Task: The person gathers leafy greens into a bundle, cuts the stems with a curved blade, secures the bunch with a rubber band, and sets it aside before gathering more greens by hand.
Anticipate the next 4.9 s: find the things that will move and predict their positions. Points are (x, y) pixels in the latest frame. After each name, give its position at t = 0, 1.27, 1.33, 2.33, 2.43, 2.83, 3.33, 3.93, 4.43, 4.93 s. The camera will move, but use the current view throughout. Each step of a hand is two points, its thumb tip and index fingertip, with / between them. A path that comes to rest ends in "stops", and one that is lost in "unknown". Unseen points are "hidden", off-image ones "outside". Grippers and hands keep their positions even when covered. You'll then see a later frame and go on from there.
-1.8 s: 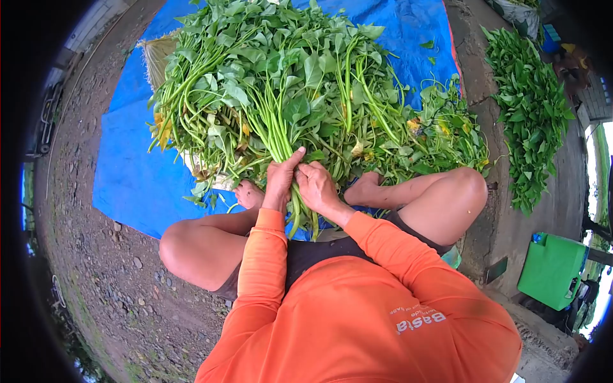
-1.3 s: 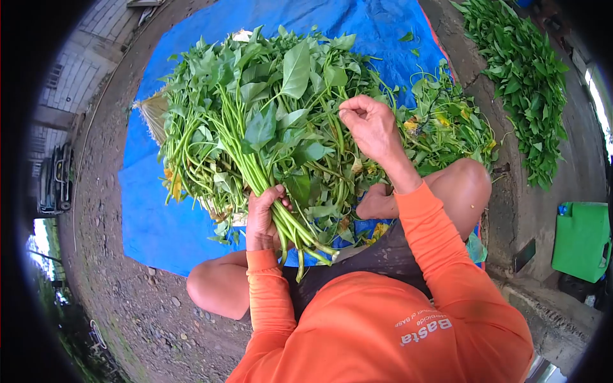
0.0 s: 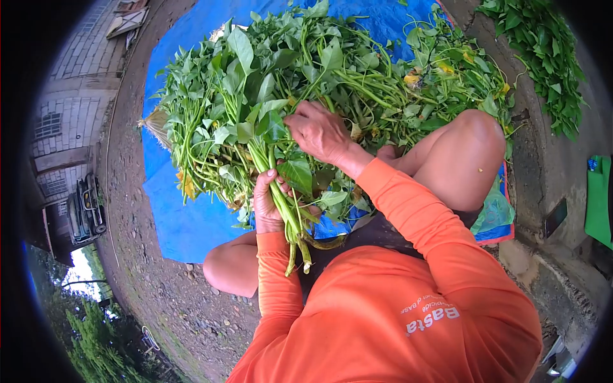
bundle of leafy greens: (261, 155) (242, 154) (239, 152) (259, 153) (250, 154) (241, 155) (241, 148) (248, 149) (263, 150) (239, 157)
thin stalk with green leaf: (318, 81) (353, 75) (369, 65) hidden hidden hidden hidden hidden hidden hidden
leafy green stem: hidden hidden hidden (302, 97) (302, 97) (306, 76) (314, 31) (274, 47) (244, 162) hidden
left hand: (270, 170)/(278, 161) (265, 175)/(268, 172) (263, 173)/(267, 171) (287, 160)/(284, 161) (277, 158)/(274, 159) (267, 157)/(263, 159) (270, 154)/(269, 156) (277, 156)/(274, 159) (273, 153)/(287, 153) (266, 164)/(263, 163)
right hand: (294, 128)/(295, 125) (386, 42)/(381, 44) (406, 32)/(400, 33) (309, 156)/(306, 154) (328, 107)/(330, 106) (320, 85)/(323, 80) (347, 37)/(348, 38) (345, 73)/(340, 55) (306, 178)/(298, 163) (331, 117)/(332, 115)

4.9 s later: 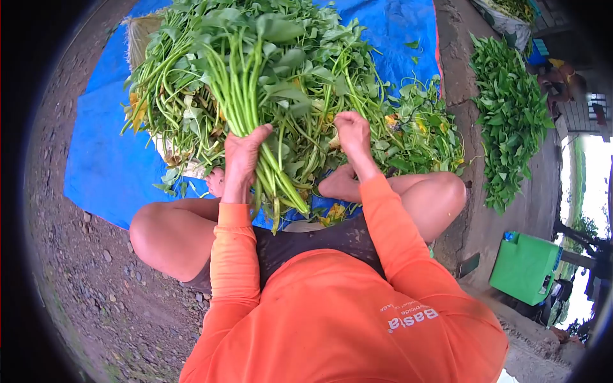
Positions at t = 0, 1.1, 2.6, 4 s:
bundle of leafy greens: (241, 105) (241, 109) (248, 119) (179, 108)
leafy green stem: hidden (390, 53) (256, 126) hidden
left hand: (268, 128)/(261, 125) (271, 126)/(266, 125) (272, 134)/(267, 133) (201, 125)/(204, 129)
right hand: (337, 118)/(336, 117) (400, 65)/(389, 61) (292, 152)/(289, 148) (295, 105)/(296, 105)

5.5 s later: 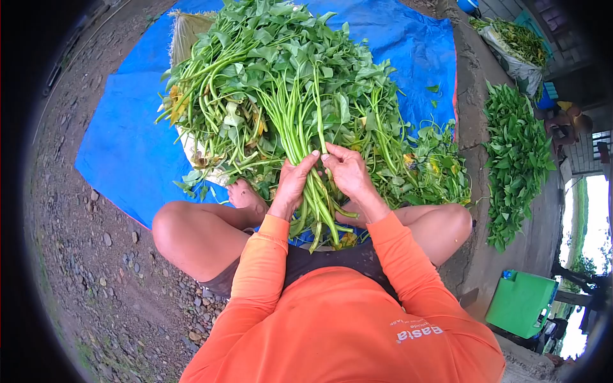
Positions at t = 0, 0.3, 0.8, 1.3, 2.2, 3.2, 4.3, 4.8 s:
bundle of leafy greens: (297, 134) (297, 135) (291, 130) (292, 119) (290, 127) (297, 133) (290, 130) (260, 113)
leafy green stem: (379, 129) (379, 129) (381, 127) (419, 96) (398, 80) (312, 126) hidden hidden
left hand: (317, 153)/(316, 153) (311, 152)/(316, 154) (313, 148)/(309, 153) (314, 143)/(309, 148) (312, 147)/(309, 153) (306, 147)/(317, 153) (314, 151)/(314, 154) (286, 129)/(283, 129)
right hand: (324, 155)/(325, 141) (315, 160)/(316, 158) (388, 120)/(388, 118) (421, 101)/(418, 97) (401, 117)/(405, 103) (313, 159)/(311, 150) (304, 57)/(300, 57) (322, 192)/(322, 191)

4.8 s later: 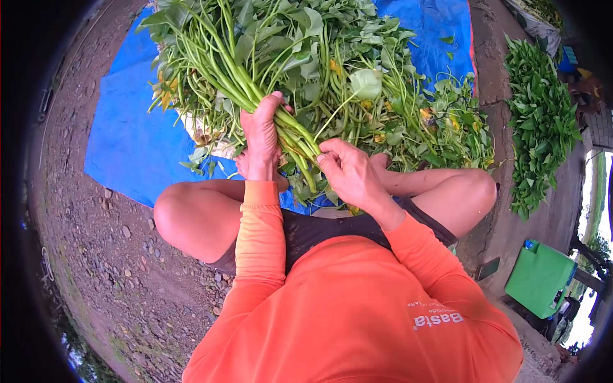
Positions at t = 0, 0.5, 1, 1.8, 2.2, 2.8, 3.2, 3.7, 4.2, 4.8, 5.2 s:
bundle of leafy greens: (244, 81) (246, 85) (260, 85) (270, 86) (236, 78) (257, 88) (242, 78) (229, 77) (233, 89) (249, 83) (255, 86)
stem piece with broad leaf: (352, 96) (328, 112) (347, 127) (326, 116) (372, 192) (333, 138) (340, 198) hidden hidden hidden hidden
green stem with yellow leaf: hidden hidden hidden hidden hidden hidden hidden hidden (370, 77) (427, 22) outside
left hand: (276, 93)/(274, 94) (277, 96)/(273, 95) (293, 101)/(287, 99) (303, 103)/(295, 96) (261, 89)/(266, 93) (269, 102)/(281, 95) (257, 91)/(261, 94) (249, 87)/(254, 86) (258, 102)/(262, 105) (275, 101)/(278, 104) (285, 105)/(286, 109)
right hand: (324, 159)/(325, 157) (322, 169)/(324, 179) (341, 165)/(342, 176) (326, 170)/(339, 178) (362, 163)/(356, 157) (322, 156)/(309, 146) (325, 196)/(329, 202) (488, 141)/(499, 133) (352, 90)/(357, 92) (460, 63)/(452, 71) (428, 58)/(417, 55)

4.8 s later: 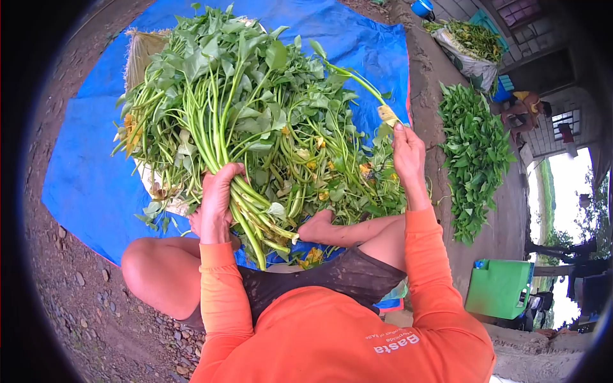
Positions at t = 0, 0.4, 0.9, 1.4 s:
bundle of leafy greens: (216, 146) (220, 148) (228, 153) (227, 157)
green stem with yellow leaf: (372, 91) (353, 77) (246, 157) hidden
left hand: (238, 165)/(241, 168) (246, 169)/(246, 172) (248, 165)/(251, 164) (255, 169)/(249, 168)
right hand: (398, 126)/(390, 132) (372, 130)/(363, 127) (284, 199)/(286, 207) (306, 220)/(314, 227)

